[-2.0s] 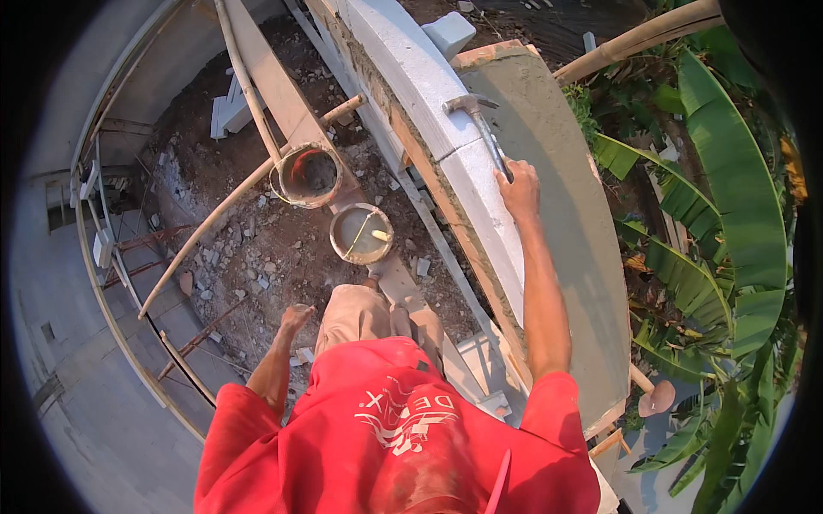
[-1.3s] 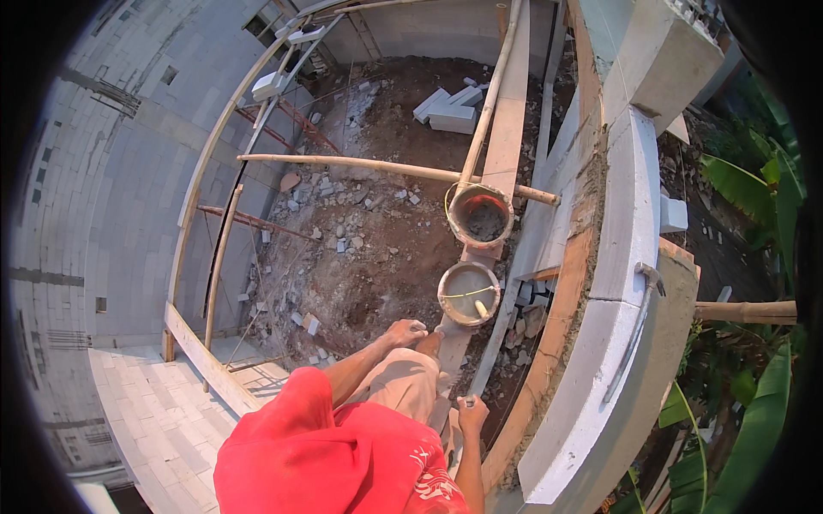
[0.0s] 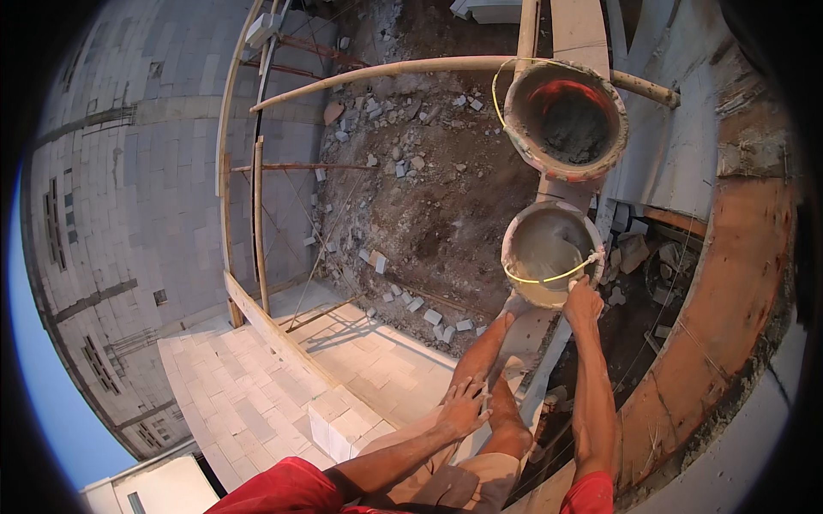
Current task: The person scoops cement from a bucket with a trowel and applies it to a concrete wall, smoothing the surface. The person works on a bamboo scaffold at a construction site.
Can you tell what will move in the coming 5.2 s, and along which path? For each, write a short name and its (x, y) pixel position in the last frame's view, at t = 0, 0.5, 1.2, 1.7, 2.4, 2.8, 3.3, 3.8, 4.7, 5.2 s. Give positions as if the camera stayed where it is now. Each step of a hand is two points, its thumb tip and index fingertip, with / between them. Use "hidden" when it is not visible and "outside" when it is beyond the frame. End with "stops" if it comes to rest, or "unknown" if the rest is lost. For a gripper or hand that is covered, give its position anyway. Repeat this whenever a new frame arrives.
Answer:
cement trowel with wooden handle: (575, 267) (581, 306) (578, 303) (576, 353) (592, 358) (687, 345) (693, 392) (669, 442) (642, 463) (615, 483)
left hand: (490, 412)/(487, 394) (483, 410)/(480, 394) (475, 409)/(475, 393) (471, 407)/(471, 394) (475, 401)/(475, 389) (470, 394)/(468, 381) (463, 392)/(465, 382) stops
right hand: (575, 286)/(587, 278) (570, 338)/(584, 333) (567, 339)/(579, 337) (575, 381)/(587, 373) (560, 384)/(570, 375) (644, 368)/(640, 364) (651, 408)/(642, 410) (623, 459)/(621, 460) (602, 477)/(595, 479) (573, 503)/(569, 506)

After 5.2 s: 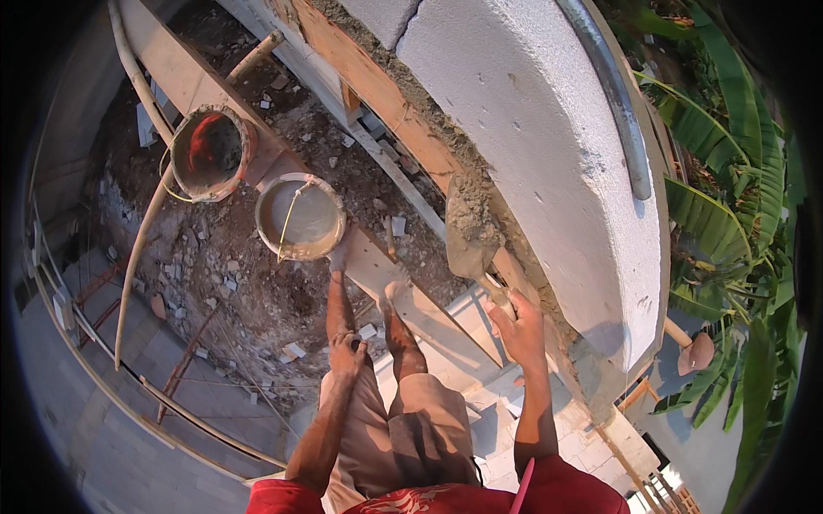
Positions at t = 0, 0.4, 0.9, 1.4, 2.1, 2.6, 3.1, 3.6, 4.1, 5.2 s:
cement trowel with wooden handle: (476, 257) (485, 258) (492, 286) (510, 292) (543, 379) (585, 370) (489, 355) (513, 305) (520, 333) (535, 338)
left hand: (364, 344)/(357, 337) (362, 344)/(356, 337) (362, 345)/(356, 336) (359, 344)/(354, 337) (344, 333)/(341, 327) (347, 331)/(342, 320) (355, 337)/(349, 328) (356, 341)/(352, 333) stops
right hand: (487, 305)/(497, 309) (496, 296)/(503, 298) (506, 331)/(514, 328) (522, 331)/(528, 332) (542, 417)/(551, 407) (565, 385)/(575, 386) (495, 389)/(502, 384) (527, 340)/(531, 332) (532, 366)/(540, 360) (547, 366)/(554, 363)

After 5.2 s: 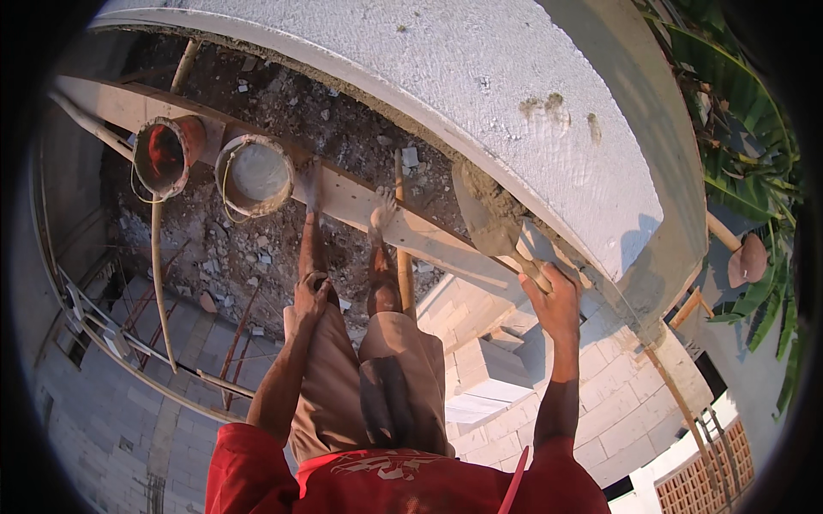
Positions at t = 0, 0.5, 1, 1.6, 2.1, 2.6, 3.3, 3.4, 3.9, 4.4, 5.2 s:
cement trowel with wooden handle: (502, 239) (518, 250) (573, 316) (442, 217) (527, 255) (593, 305) (289, 113) (284, 107) (409, 147) (277, 115) (333, 110)
left hand: (326, 280)/(321, 276) (329, 280)/(327, 273) (327, 280)/(323, 273) (327, 280)/(323, 274) (328, 282)/(325, 276) (328, 280)/(326, 273) (331, 283)/(328, 278) (331, 282)/(328, 277) (333, 276)/(330, 270) (330, 268)/(328, 263) (330, 264)/(328, 260)
right hand: (524, 276)/(537, 272) (545, 295)/(555, 285) (599, 346)/(591, 333) (466, 250)/(473, 240) (540, 284)/(548, 273) (594, 327)/(591, 325) (290, 181)/(309, 169) (284, 173)/(303, 162) (395, 215)/(414, 212) (267, 181)/(292, 167) (313, 172)/(346, 155)

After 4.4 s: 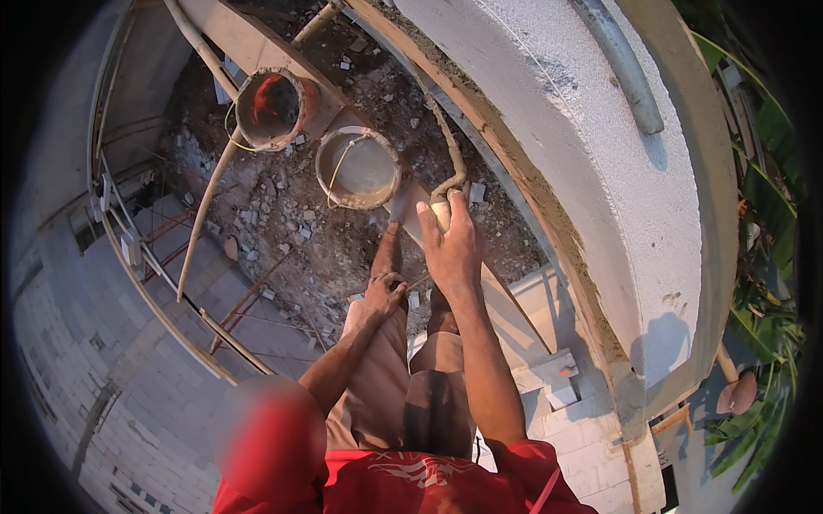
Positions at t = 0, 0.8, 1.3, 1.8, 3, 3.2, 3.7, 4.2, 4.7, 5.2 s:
cement trowel with wooden handle: (451, 152) (513, 184) (491, 120) (546, 201) (578, 288) (543, 260) (585, 315) (601, 346) (543, 385) (661, 363)
left hand: (404, 286)/(402, 280) (406, 282)/(403, 276) (403, 276)/(400, 271) (402, 280)/(401, 276) (399, 285)/(397, 281) (399, 286)/(398, 281) (400, 287)/(399, 283) (397, 287)/(396, 284) (370, 243)/(366, 231) unknown
right hand: (423, 209)/(444, 204) (480, 229)/(505, 224) (464, 164)/(491, 173) (508, 241)/(525, 249) (548, 318)/(561, 314) (528, 303)/(542, 298) (555, 342)/(567, 339) (579, 367)/(589, 364) (525, 443)/(546, 419) (620, 424)/(644, 408)

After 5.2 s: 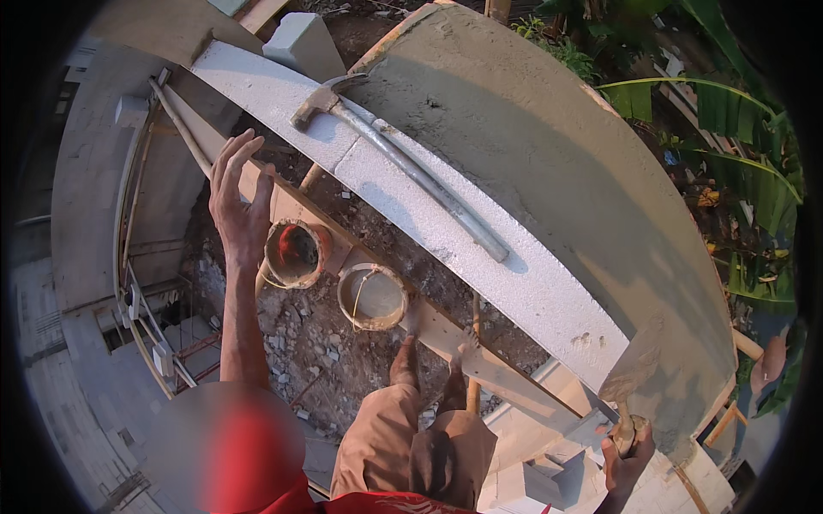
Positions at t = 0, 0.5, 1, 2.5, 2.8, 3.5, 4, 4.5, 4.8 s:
metal claw hammer: (392, 154) (389, 161) (317, 147) (316, 123) stops
cement trowel with wooden handle: (626, 383) (601, 370) (603, 372) (516, 183) (489, 168) (421, 158) (555, 274) (638, 361) (634, 339)
left hand: (272, 169)/(263, 138) (304, 121)/(299, 97) (249, 103)/(242, 90) (265, 141)/(284, 94) (263, 146)/(282, 95) (263, 146)/(281, 95) (251, 142)/(273, 96) (252, 134)/(258, 94) (241, 130)/(257, 92)
right hand: (602, 440)/(624, 422) (577, 437)/(598, 419) (590, 433)/(616, 414) (560, 197)/(569, 175) (528, 179)/(533, 166) (453, 168)/(467, 173) (596, 284)/(595, 278) (660, 365)/(662, 353) (667, 364)/(675, 342)

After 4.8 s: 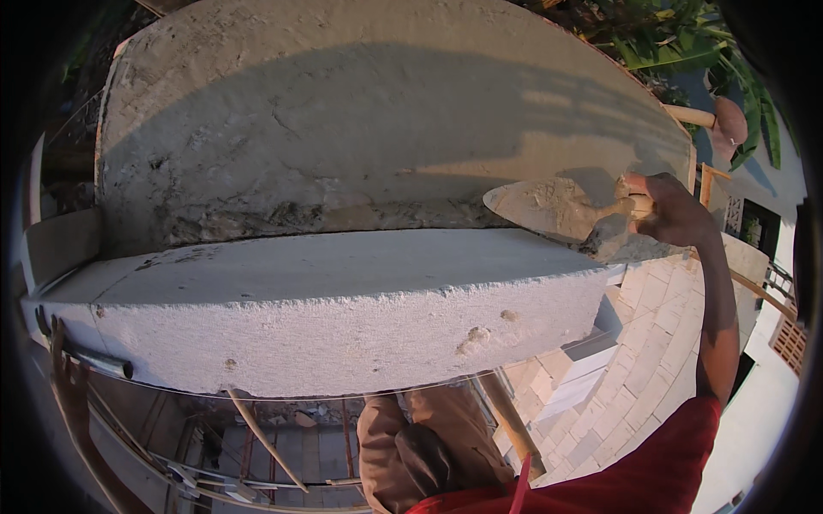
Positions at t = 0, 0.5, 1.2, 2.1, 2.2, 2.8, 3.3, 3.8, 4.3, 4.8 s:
cement trowel with wooden handle: (566, 212) (516, 174) (502, 188) (508, 196) (542, 202) (610, 355) (596, 271) (546, 324) (479, 315) (565, 279)
left hand: (80, 359)/(59, 323) (78, 359)/(55, 323) (78, 357)/(54, 322) (74, 354)/(55, 320) (73, 349)/(55, 316) (72, 347)/(46, 313) (132, 321)/(69, 260) (285, 343)/(240, 278) (262, 361)/(198, 303) (243, 381)/(191, 330)
right hand: (629, 223)/(623, 185) (559, 200)/(562, 180) (546, 208)/(543, 190) (582, 217)/(586, 186) (618, 236)/(626, 203) (636, 383)/(638, 370) (607, 294)/(614, 287) (548, 333)/(542, 325) (476, 344)/(474, 337) (558, 305)/(559, 303)

